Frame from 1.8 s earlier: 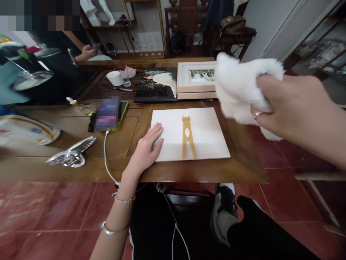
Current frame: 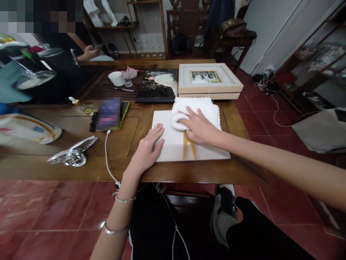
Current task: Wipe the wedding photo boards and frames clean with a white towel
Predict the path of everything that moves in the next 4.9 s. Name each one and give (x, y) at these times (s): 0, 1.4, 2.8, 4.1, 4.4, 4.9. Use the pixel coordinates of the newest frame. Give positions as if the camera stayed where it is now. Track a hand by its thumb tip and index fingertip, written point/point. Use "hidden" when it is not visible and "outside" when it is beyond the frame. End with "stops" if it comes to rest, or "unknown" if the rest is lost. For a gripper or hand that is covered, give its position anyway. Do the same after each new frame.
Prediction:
white towel: (196, 114) (197, 140) (226, 135) (267, 166) (258, 140) (224, 138)
white wedding photo board with couple close-up: (189, 135) (189, 135) (190, 136) (199, 148) (190, 151) (133, 106)
left hand: (164, 140)/(168, 129) (159, 137)/(163, 126) (154, 133)/(151, 124) (169, 178)/(162, 155) (162, 173)/(161, 151) (130, 132)/(129, 120)
right hand: (190, 130)/(176, 123) (190, 160)/(178, 159) (231, 158)/(214, 158) (232, 123)/(225, 117) (245, 109)/(240, 106) (215, 156)/(208, 151)

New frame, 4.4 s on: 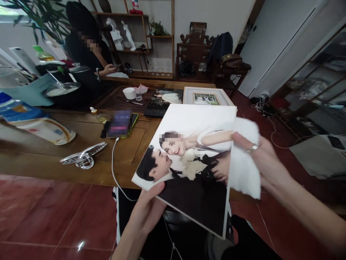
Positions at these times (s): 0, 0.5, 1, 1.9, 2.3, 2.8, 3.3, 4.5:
white towel: (244, 157) (219, 154) (215, 161) stops
white wedding photo board with couple close-up: (189, 162) (150, 123) (154, 94) (149, 82) (150, 73) (147, 86) (157, 104) (163, 104)
black wedding photo board with bride in gown: (163, 101) hidden hidden (156, 105) (153, 102) (142, 147) (150, 172) (155, 166)
left hand: (163, 181)/(164, 161) (140, 142)/(140, 131) (151, 99)/(149, 96) (161, 105)/(160, 106) (151, 107)/(148, 105) (138, 165)/(133, 161) (143, 201)/(140, 199) (150, 198)/(143, 194)
right hand: (234, 132)/(232, 129) (210, 170)/(205, 164) (165, 105)/(154, 96) (172, 98)/(157, 85) (176, 91)/(158, 76) (170, 97)/(154, 87) (168, 109)/(160, 105) (169, 108)/(166, 102)

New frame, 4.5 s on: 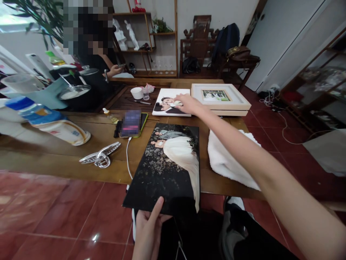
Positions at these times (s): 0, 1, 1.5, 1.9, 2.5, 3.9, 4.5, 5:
white towel: (234, 157) (252, 144) (251, 144) (243, 132) (238, 140) (227, 130) (233, 161) (231, 141)
black wedding photo board with bride in gown: (169, 165) (176, 170) (195, 158) (199, 147) stops
left hand: (167, 197)/(159, 192) (156, 194)/(150, 185) (166, 158)/(163, 150) (172, 137)/(166, 135) (172, 143)/(168, 135) (174, 149)/(175, 136) stops
right hand: (179, 106)/(175, 100) (255, 148)/(259, 138) (251, 147)/(247, 136) (248, 149)/(229, 142) (237, 158)/(220, 151) (226, 146)/(213, 142) (238, 188)/(222, 184) (226, 160)/(215, 156)

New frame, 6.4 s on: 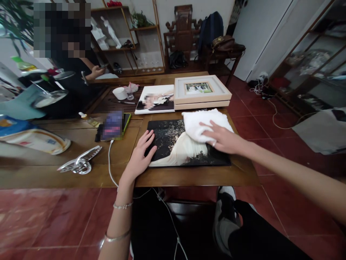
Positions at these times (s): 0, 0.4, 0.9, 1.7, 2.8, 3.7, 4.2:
white towel: (207, 126) (213, 140) (196, 125) (188, 126) (182, 133) (168, 149) (192, 129)
left hand: (157, 147)/(158, 134) (157, 146)/(159, 134) (157, 146)/(158, 134) (157, 146)/(158, 134) (156, 146)/(157, 134) (140, 143)/(148, 129) (156, 148)/(160, 137)
right hand: (210, 140)/(200, 138) (213, 161)/(201, 159) (199, 140)/(188, 138) (186, 142)/(177, 137) (173, 152)/(164, 148) (163, 173)/(154, 171) (179, 140)/(173, 139)

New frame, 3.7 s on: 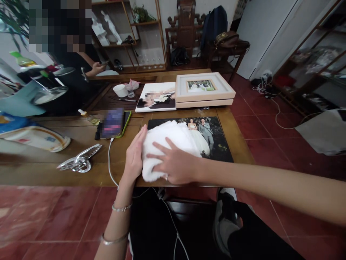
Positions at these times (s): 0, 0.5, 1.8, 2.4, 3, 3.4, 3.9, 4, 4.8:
white towel: (169, 148) (194, 129) (212, 123) (214, 122) (218, 130) (217, 128) (219, 130) (220, 139) (219, 145)
left hand: (140, 142)/(149, 128) (157, 147)/(161, 136) (158, 147)/(162, 137) (158, 147)/(161, 137) (158, 146)/(161, 137) (159, 146)/(162, 138) (159, 145)/(162, 138) (158, 145)/(162, 139) (164, 148)/(165, 135)
right hand: (164, 173)/(154, 170) (180, 140)/(174, 138) (209, 137)/(202, 136) (211, 138)/(204, 135) (215, 149)/(208, 146) (210, 143)/(204, 140) (217, 148)/(211, 148) (223, 161)/(217, 162) (219, 163)/(214, 164)

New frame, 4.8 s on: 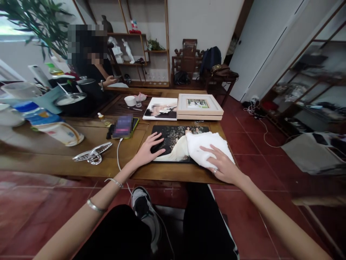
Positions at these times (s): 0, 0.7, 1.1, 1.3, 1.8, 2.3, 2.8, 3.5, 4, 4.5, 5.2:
white towel: (209, 149) (211, 147) (205, 130) (208, 143) (202, 131) (201, 155) (192, 136) (188, 130) (185, 140) (180, 155) (173, 146)
left hand: (165, 150)/(166, 140) (165, 151)/(166, 141) (165, 151)/(166, 140) (165, 151)/(166, 139) (164, 152)/(165, 139) (164, 151)/(165, 139) (164, 151)/(165, 139) (163, 149)/(165, 139) (160, 145)/(164, 138) (158, 142)/(164, 138) (150, 141)/(157, 131)
right hand: (208, 164)/(204, 165) (208, 159)/(203, 158) (199, 136)/(194, 134) (205, 156)/(200, 155) (197, 138)/(194, 139) (201, 172)/(195, 172) (182, 144)/(179, 143) (177, 139)/(175, 137) (178, 152)/(174, 150) (176, 174)/(168, 171) (163, 163)/(158, 160)

